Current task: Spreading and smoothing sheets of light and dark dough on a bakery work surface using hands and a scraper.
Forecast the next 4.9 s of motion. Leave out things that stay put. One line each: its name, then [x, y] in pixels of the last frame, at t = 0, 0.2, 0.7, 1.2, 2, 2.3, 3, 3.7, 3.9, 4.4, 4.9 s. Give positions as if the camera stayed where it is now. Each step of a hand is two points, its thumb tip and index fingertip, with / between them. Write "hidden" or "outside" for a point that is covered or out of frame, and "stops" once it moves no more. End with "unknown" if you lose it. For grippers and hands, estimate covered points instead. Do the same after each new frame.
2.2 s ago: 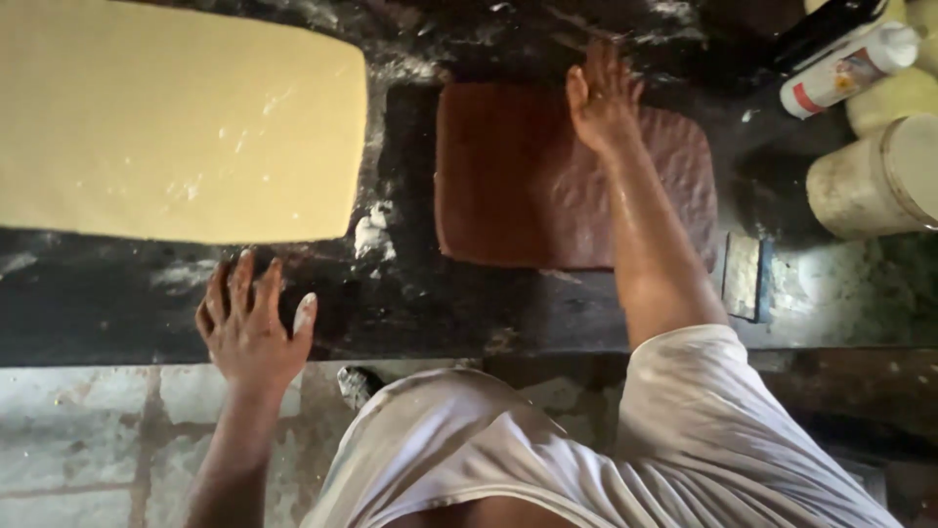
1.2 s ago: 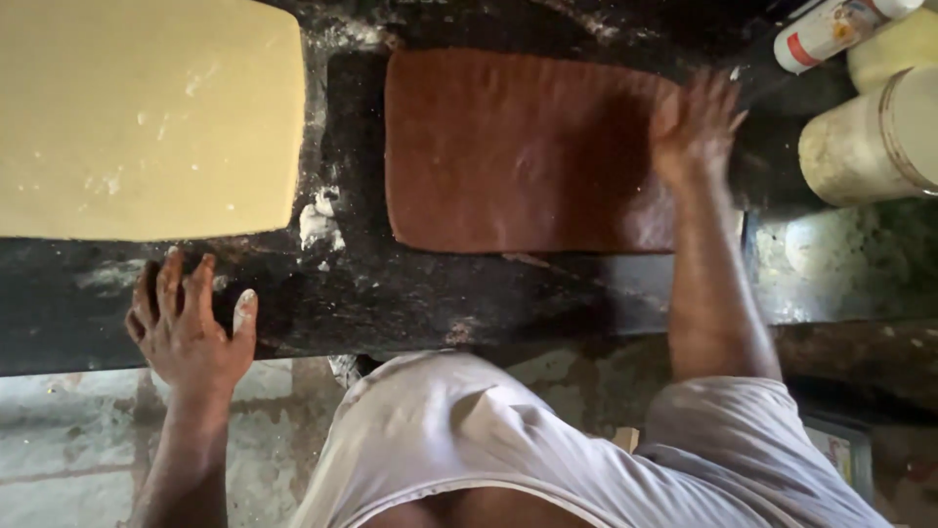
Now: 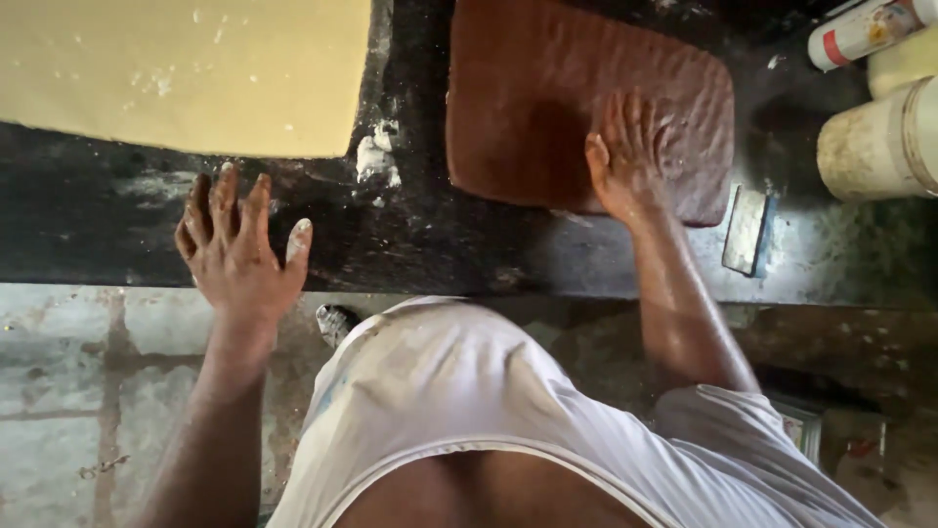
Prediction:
metal dough scraper with blue handle: [749, 230] [749, 230] [770, 227] [774, 219] hidden hidden [828, 217] [828, 217] [828, 217] hidden hidden
left hand: [302, 216]/[261, 179] [302, 216]/[264, 179] [310, 220]/[271, 189] [288, 233]/[269, 196] [299, 226]/[256, 184] [272, 230]/[235, 200] [254, 213]/[225, 187] [309, 215]/[290, 177] [311, 215]/[288, 177] [302, 224]/[273, 181] [308, 224]/[281, 186]
right hand: [587, 143]/[613, 98] [599, 144]/[623, 124] [739, 249]/[807, 234] [795, 228]/[807, 222] unknown

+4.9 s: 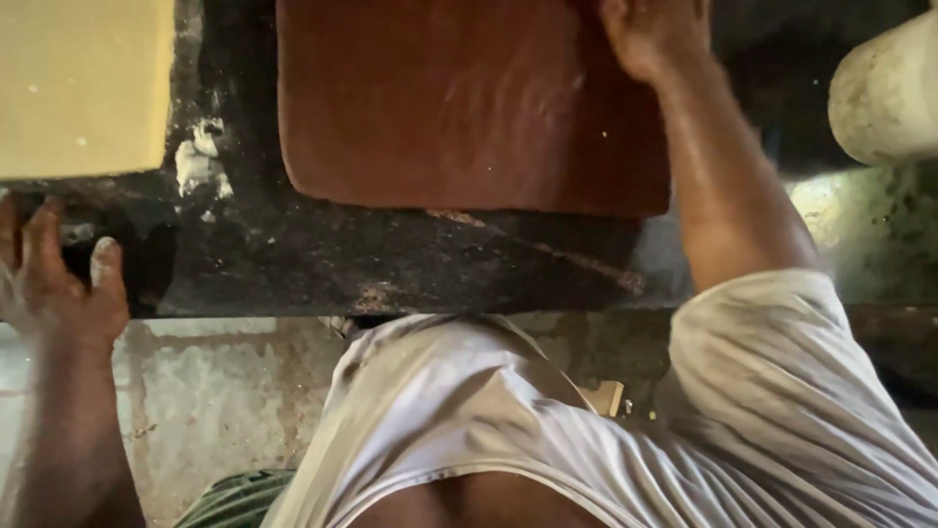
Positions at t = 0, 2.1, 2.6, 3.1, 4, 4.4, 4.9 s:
metal dough scraper with blue handle: hidden hidden outside outside [237, 148] [223, 174] [331, 221]
left hand: [108, 247]/[56, 210] [84, 240]/[25, 212] [78, 249]/[9, 225] [94, 258]/[20, 229] [100, 283]/[24, 249] [64, 282]/outside [37, 268]/outside

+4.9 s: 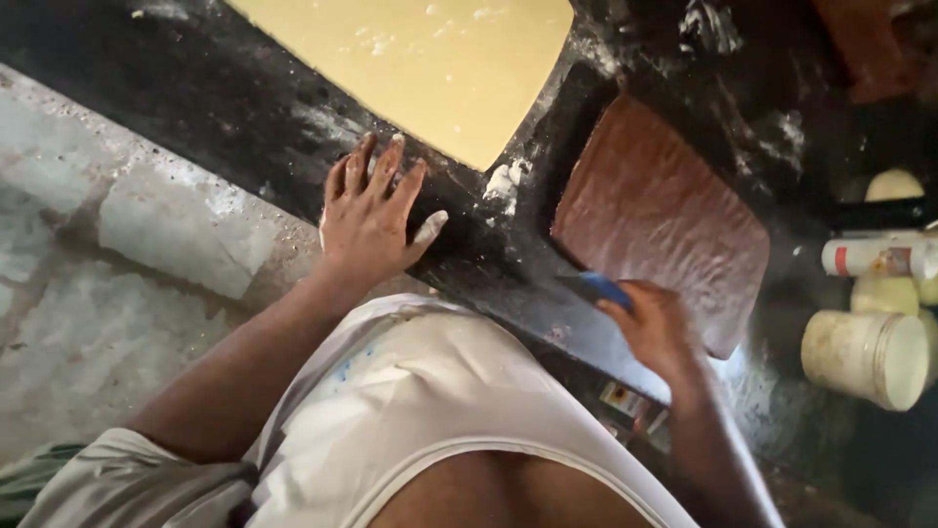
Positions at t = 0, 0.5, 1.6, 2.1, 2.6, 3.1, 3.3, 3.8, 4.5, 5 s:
metal dough scraper with blue handle: [595, 290] [577, 229] [647, 294] [674, 329] [709, 366] [731, 378] [761, 376] [768, 350] [819, 296] [789, 232]
left hand: [440, 215]/[418, 162] [447, 210]/[433, 156] [444, 200]/[427, 158] [434, 197]/[420, 163] [450, 200]/[435, 167] [452, 206]/[433, 174] [442, 204]/[426, 175] [430, 199]/[414, 170] [407, 200]/[398, 171] [394, 193]/[387, 164]
right hand: [604, 295]/[613, 283] [582, 247]/[592, 244] [656, 310]/[662, 302] [691, 338]/[700, 331] [723, 370]/[725, 362] [742, 396]/[746, 385] [771, 391]/[777, 374] [778, 363]/[782, 370] [809, 305]/[813, 310] [793, 248]/[806, 243]

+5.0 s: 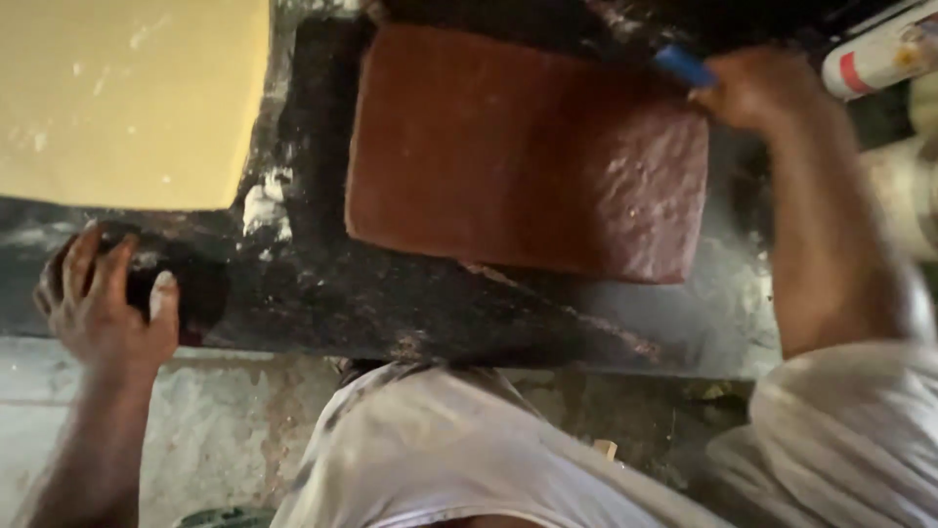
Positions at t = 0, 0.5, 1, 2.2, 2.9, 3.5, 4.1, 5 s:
metal dough scraper with blue handle: [679, 72] [578, 39] [439, 2] [294, 102] [271, 207] [315, 227] [264, 69] [265, 19]
left hand: [150, 281]/[119, 260] [117, 276]/[85, 252] [118, 289]/[74, 265] [119, 304]/[69, 276] [126, 305]/[73, 275] [98, 290]/[34, 259] [83, 292]/[36, 253] [48, 290]/[4, 249]
right hand: [689, 89]/[710, 73] [602, 50]/[607, 25] [477, 37]/[486, 22] [338, 57]/[307, 76] [289, 149]/[258, 185] [317, 206]/[304, 227] [279, 51]/[252, 75] [281, 4]/[250, 15]

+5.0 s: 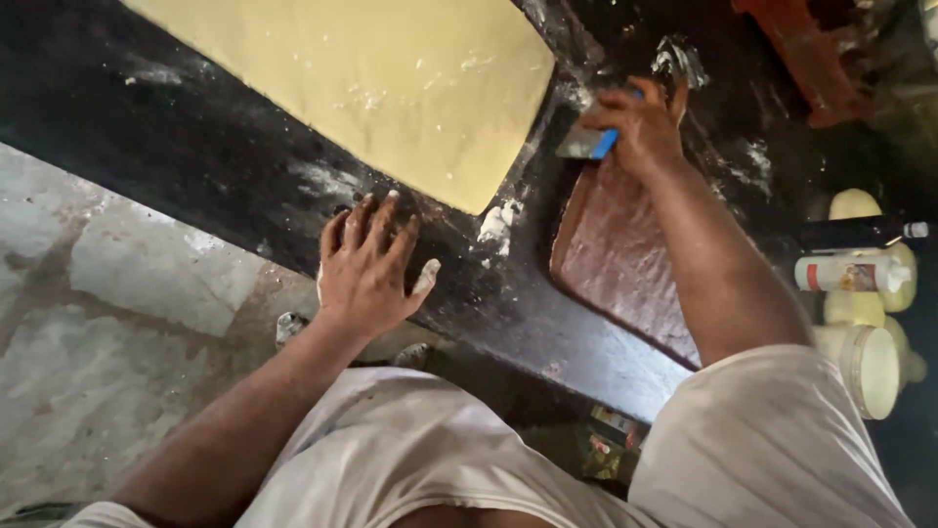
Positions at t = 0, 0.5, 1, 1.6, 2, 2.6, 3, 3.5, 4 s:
metal dough scraper with blue handle: [591, 138] [657, 161] [723, 188] [765, 251] [770, 297] [770, 351] [743, 351] [747, 388] [693, 393]
left hand: [433, 263]/[415, 215] [447, 263]/[430, 211] [458, 258]/[442, 216] [458, 251]/[444, 221] [438, 258]/[423, 224] [443, 258]/[427, 227] [449, 266]/[437, 231] [455, 268]/[443, 232] [457, 269]/[444, 238]
right hand: [609, 138]/[585, 132] [677, 175]/[672, 158] [728, 197]/[727, 184] [772, 272]/[773, 254] [768, 312]/[783, 313] [762, 349]/[765, 355] [737, 374]/[743, 372] [729, 385]/[734, 391] [703, 408]/[709, 403]

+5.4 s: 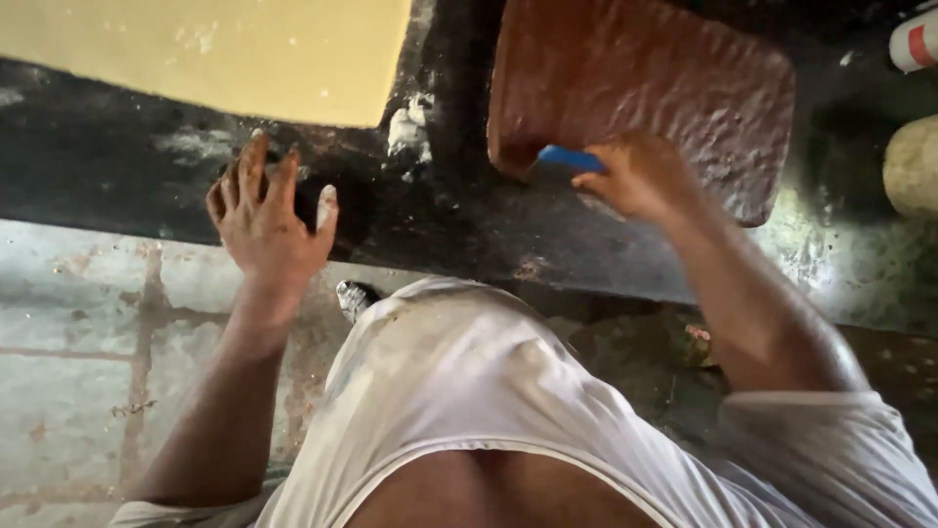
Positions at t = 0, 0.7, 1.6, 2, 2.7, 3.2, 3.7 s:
metal dough scraper with blue handle: [569, 170] [495, 166] [609, 47] outside [759, 20] [853, 101] [810, 130]
right hand: [573, 195]/[584, 185] [513, 166]/[529, 157] unknown

